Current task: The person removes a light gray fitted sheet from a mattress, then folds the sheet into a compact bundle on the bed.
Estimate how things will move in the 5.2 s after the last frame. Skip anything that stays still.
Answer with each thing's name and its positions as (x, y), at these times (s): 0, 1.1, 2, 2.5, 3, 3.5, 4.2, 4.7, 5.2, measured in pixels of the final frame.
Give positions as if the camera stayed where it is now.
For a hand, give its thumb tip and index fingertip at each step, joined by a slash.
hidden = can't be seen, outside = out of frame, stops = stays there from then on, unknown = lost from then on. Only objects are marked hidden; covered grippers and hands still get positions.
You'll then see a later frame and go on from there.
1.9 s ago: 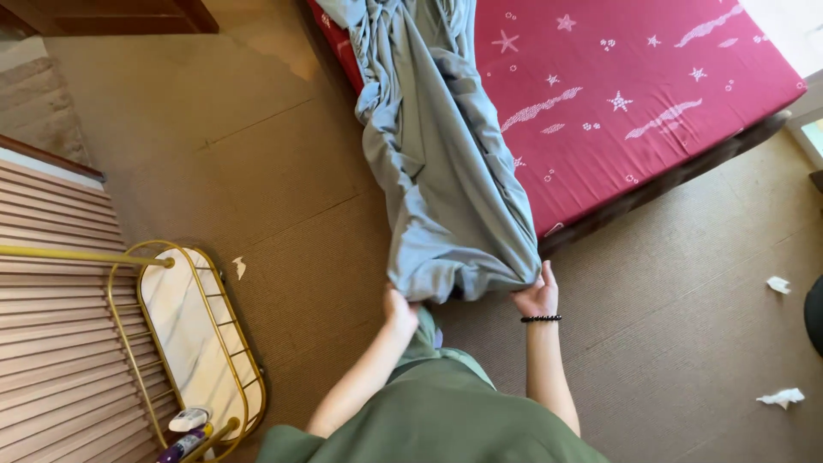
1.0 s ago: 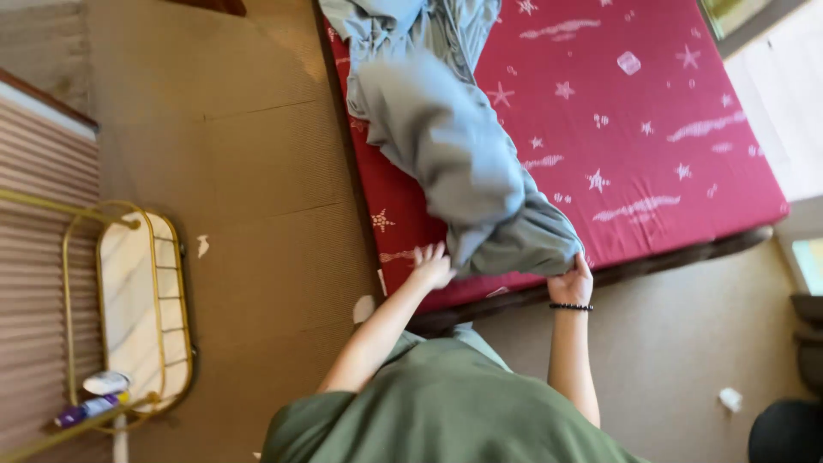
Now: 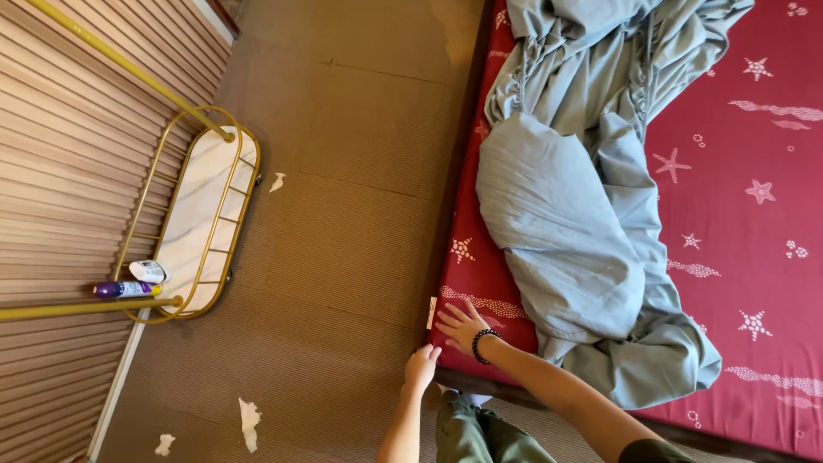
light gray fitted sheet: (592, 180) (592, 180) (592, 180) (592, 180) (592, 180) (557, 183) (562, 207) (508, 243) (500, 257)
red starfish-patterned mattress: (707, 206) outside (803, 295) (754, 285) (762, 250) stops
left hand: (439, 346)/(432, 351) (605, 274)/(575, 292) (744, 284)/outside (628, 359)/(780, 347) (458, 262)/(451, 229) (452, 337)/(444, 323) (539, 310)/(533, 310) (370, 386)/(372, 382) (367, 380)/(386, 363)
right hand: (450, 343)/(436, 324) (623, 306)/(623, 305) (755, 362)/outside (694, 373)/(762, 365) (577, 367)/(608, 338) (590, 361)/(596, 357) (594, 421)/(594, 389) (582, 395)/(580, 387) (555, 419)/(552, 402)

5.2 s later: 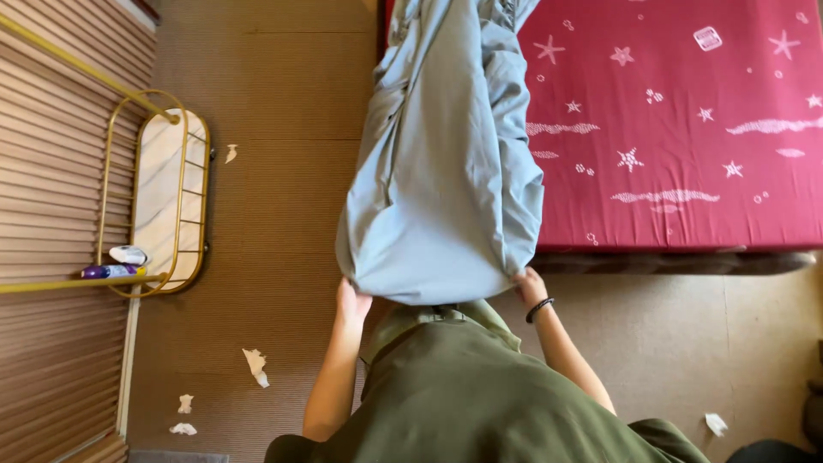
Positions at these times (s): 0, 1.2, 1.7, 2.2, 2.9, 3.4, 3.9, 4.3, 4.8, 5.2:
light gray fitted sheet: (444, 154) (546, 67) (546, 29) (537, 38) (497, 101) (485, 73) (472, 82) (474, 81) (552, 108) (544, 122)
left hand: (348, 267)/(363, 255) (436, 264)/(421, 269) (589, 199)/(596, 194) (538, 167)/(536, 157) (528, 232)/(515, 224) (476, 194)/(446, 164) (467, 182)/(455, 173) (534, 213)/(523, 219) (653, 285)/(678, 255) (506, 235)/(502, 229)
right hand: (513, 276)/(510, 266) (615, 273)/(608, 272) (607, 205)/(597, 210) (585, 117)/(571, 112) (596, 209)/(589, 214) (452, 175)/(440, 161) (490, 144)/(484, 135) (483, 165)/(478, 150) outside (618, 251)/(612, 273)

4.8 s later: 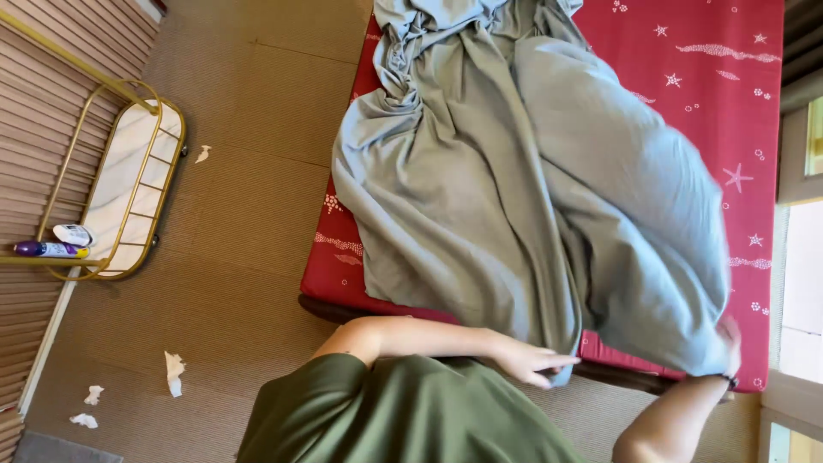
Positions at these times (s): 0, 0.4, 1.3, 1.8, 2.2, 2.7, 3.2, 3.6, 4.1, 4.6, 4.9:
light gray fitted sheet: (514, 174) (512, 183) (528, 205) (536, 197) (516, 157) (516, 157) (477, 140) (462, 115) (471, 64) (464, 27) (474, 5)
left hand: (543, 386)/(574, 360) (431, 295)/(432, 287) (146, 333)/(159, 335) (156, 218)/(172, 224) (180, 91)/(190, 104) outside outside outside outside outside outside
right hand: (751, 316)/(746, 298) (544, 331)/(537, 350) (402, 294)/(404, 283) (382, 215)/(409, 211) (360, 78)/(367, 76) (401, 36)/(406, 37) outside outside outside outside outside

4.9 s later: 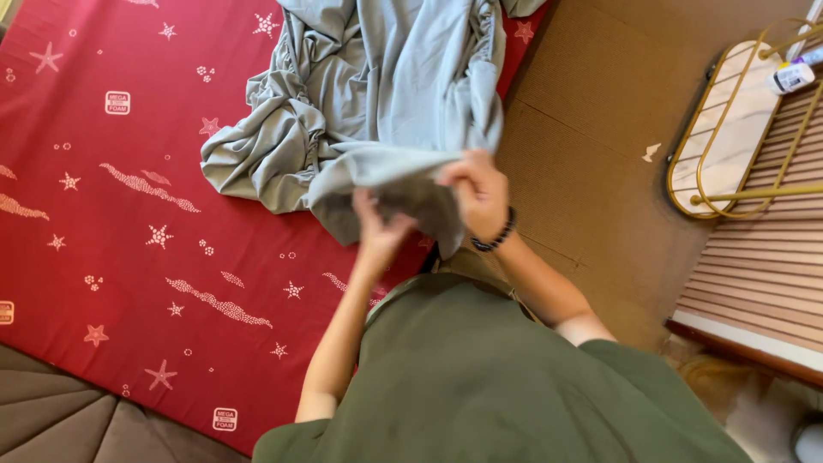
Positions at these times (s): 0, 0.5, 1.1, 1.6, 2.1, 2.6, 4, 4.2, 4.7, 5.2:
light gray fitted sheet: (379, 116) (367, 109) (382, 120) (415, 122) (427, 126) (412, 145) (381, 172) (371, 169) (367, 150) (408, 160)
left hand: (411, 217)/(369, 184) (361, 166)/(381, 154) (449, 193)/(463, 181) (364, 183)/(364, 182) (330, 147)/(336, 152) (230, 233)/(242, 229) (71, 231)/(81, 218) (125, 285)/(135, 283) (118, 209)/(141, 190) (177, 231)/(181, 227)
right hand: (457, 176)/(446, 182) (455, 149)/(448, 145) (450, 159)/(425, 162) (491, 239)/(492, 226) (544, 288)/(540, 280) (552, 281)/(554, 276) (564, 293)/(565, 293) (554, 312)/(557, 307) (578, 279)/(579, 279) (569, 304)/(566, 301)

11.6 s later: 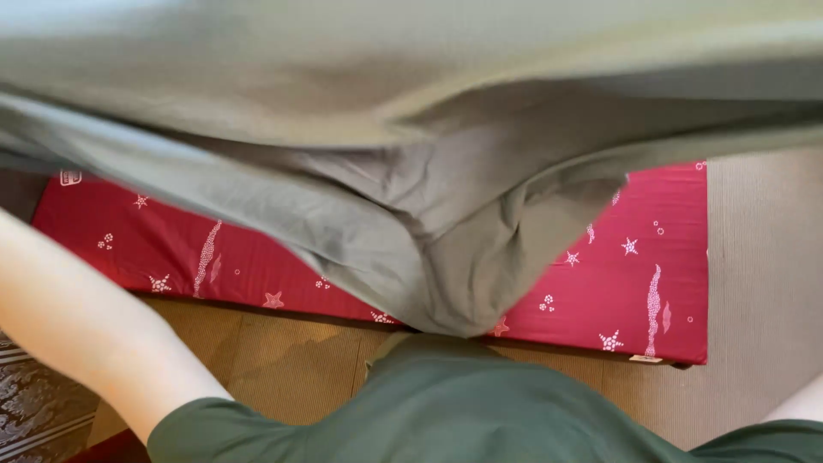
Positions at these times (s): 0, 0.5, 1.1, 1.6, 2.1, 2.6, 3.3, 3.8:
light gray fitted sheet: (418, 129) (427, 192) (431, 222) (415, 207) (442, 185) (475, 178) (514, 193) (503, 228)
left hand: (155, 22)/(158, 16) (78, 256)/(83, 247) (153, 249)/(165, 247) (458, 189)/(472, 189) (438, 284)/(412, 251) (314, 231)/(275, 224) (306, 217)/(300, 203) (276, 238)/(282, 216)

